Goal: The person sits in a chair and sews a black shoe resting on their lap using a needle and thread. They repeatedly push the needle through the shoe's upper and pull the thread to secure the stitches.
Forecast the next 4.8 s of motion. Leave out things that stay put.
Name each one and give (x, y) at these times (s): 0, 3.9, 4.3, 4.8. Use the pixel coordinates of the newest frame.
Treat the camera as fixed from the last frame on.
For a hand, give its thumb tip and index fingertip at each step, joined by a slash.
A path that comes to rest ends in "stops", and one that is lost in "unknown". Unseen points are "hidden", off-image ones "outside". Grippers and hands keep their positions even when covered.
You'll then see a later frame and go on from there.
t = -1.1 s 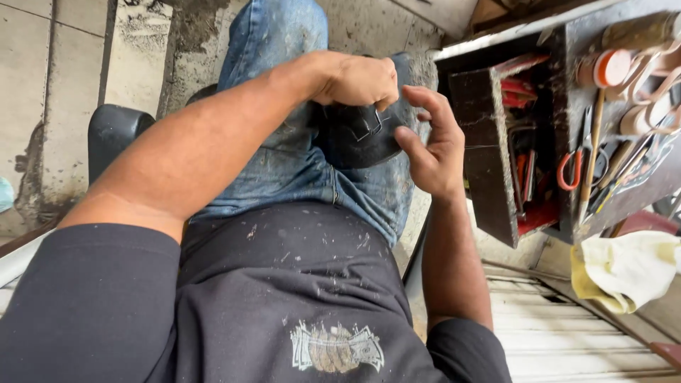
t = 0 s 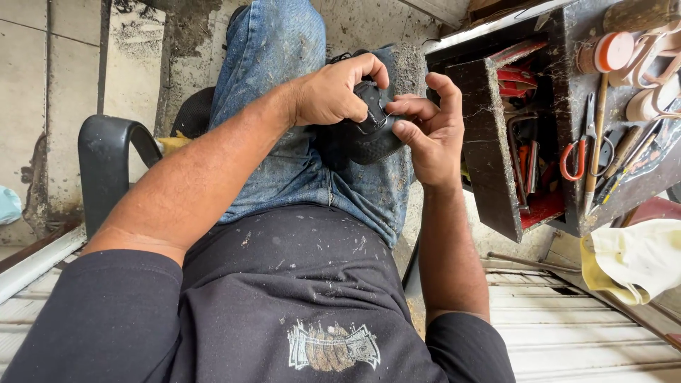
black shoe: (364, 119) (352, 126) (349, 118) (365, 118)
sewing needle with thread: (384, 115) hidden (390, 115) (386, 132)
left hand: (357, 117)/(380, 90) (351, 119)/(376, 106) (352, 123)/(377, 89) (357, 118)/(391, 98)
right hand: (396, 126)/(429, 79) (612, 155)/(610, 149) (402, 116)/(398, 115) (389, 132)/(391, 133)

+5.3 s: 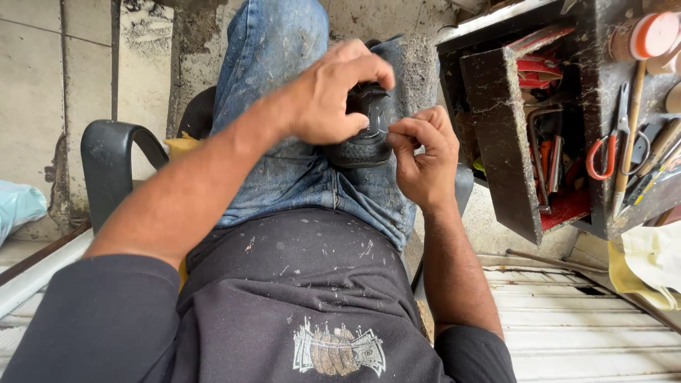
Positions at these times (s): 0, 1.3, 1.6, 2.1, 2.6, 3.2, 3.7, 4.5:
black shoe: (362, 122) (389, 101) (389, 101) (389, 101) (364, 118) (370, 126) (382, 142) (370, 135)
left hand: (361, 118)/(384, 91) (395, 126)/(383, 137) (388, 118)/(376, 131) (384, 123)/(373, 134) (355, 127)/(386, 82) (356, 123)/(390, 96) stops
right hand: (391, 130)/(391, 131) (395, 135)/(395, 136) (395, 136)/(391, 130) (385, 135)/(381, 134) (390, 129)/(380, 129) stops

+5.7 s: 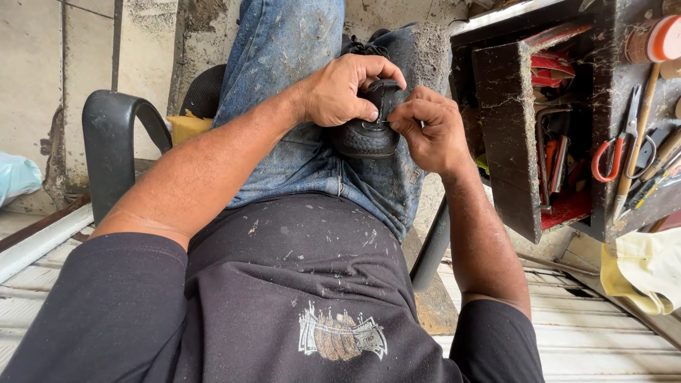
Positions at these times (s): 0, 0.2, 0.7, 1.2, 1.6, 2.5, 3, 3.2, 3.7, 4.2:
black shoe: (369, 114) (370, 113) (367, 114) (367, 114) (365, 115) (364, 116) (363, 118) (361, 121) (366, 115) (412, 65)
sewing needle with thread: (386, 120) (386, 120) (383, 124) (382, 124) (382, 125) (379, 127) (377, 130) (378, 129) (381, 125) hidden
left hand: (371, 116)/(404, 86) (373, 118)/(403, 88) (368, 116)/(401, 93) (373, 118)/(402, 91) (367, 116)/(401, 99) (369, 121)/(399, 99) (370, 123)/(398, 99) (379, 125)/(399, 101) (371, 120)/(400, 97) (397, 68)/(393, 42)
right hand: (391, 113)/(390, 121) (392, 114)/(389, 122) (393, 124)/(389, 128) (392, 122)/(388, 126) (391, 124)/(388, 130) (387, 123)/(384, 129) (381, 125)/(383, 132) (373, 128)/(373, 127) (393, 123)/(392, 131) (435, 110)/(447, 109)

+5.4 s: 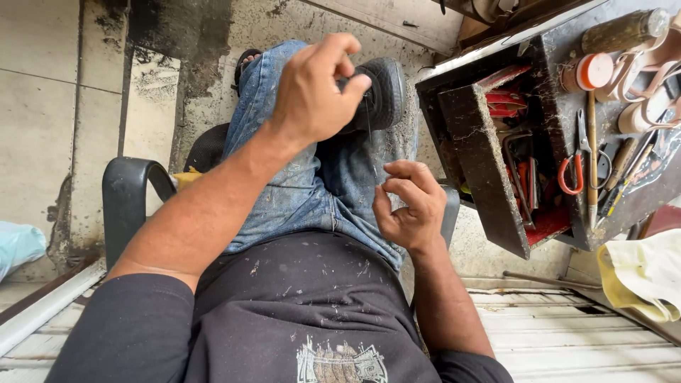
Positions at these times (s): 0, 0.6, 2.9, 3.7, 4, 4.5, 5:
sewing needle with thread: (375, 165) (362, 147) (404, 253) (423, 287) (405, 285) (434, 305) hidden
left hand: (364, 81)/(357, 54) (365, 84)/(382, 47) (367, 11)/(382, 20) (349, 46)/(362, 30) (360, 38)/(367, 20) (359, 64)/(377, 47) (354, 73)/(364, 55)
right hand: (381, 184)/(383, 192) (369, 182)/(369, 192) (429, 274)/(427, 280) (437, 288)/(435, 291) (414, 282)/(408, 287) (437, 307)/(433, 310) (423, 247)/(421, 252)

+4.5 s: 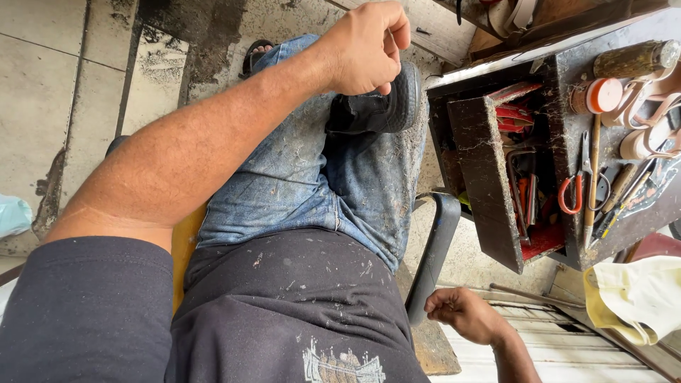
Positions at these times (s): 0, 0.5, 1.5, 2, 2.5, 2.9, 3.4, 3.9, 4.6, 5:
sewing needle with thread: (427, 312) hidden hidden hidden hidden (435, 299) (445, 324) (472, 307) hidden hidden
left hand: (380, 64)/(400, 49) (374, 73)/(386, 56) (378, 64)/(370, 26) (382, 17)/(371, 26) unknown
right hand: (430, 315)/(426, 317) (425, 254)/(421, 258) (378, 94)/(411, 88) (416, 107)/(446, 78) (557, 183)/(545, 176) (455, 300)/(444, 301) (449, 323)/(451, 334) (476, 309)/(476, 317) (416, 219)/(414, 223) (391, 166)/(386, 170)

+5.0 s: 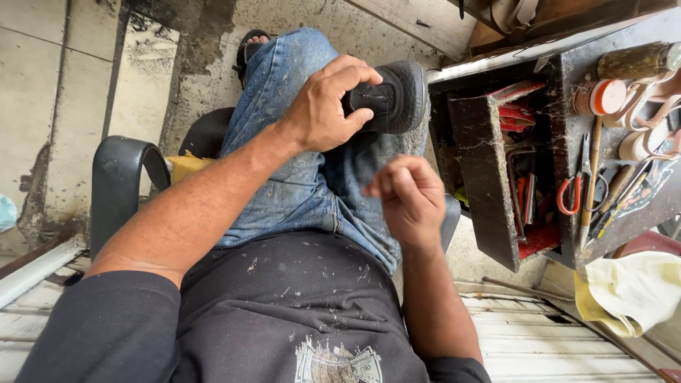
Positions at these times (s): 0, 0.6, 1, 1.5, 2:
left hand: (365, 112)/(377, 81) (367, 113)/(373, 87) (382, 108)/(380, 93) (384, 110)/(381, 99) (384, 112)/(379, 99)
right hand: (395, 171)/(390, 175) (547, 240)/(547, 240) (509, 223)/(510, 222) (510, 251)/(507, 249) (506, 242)/(511, 243)

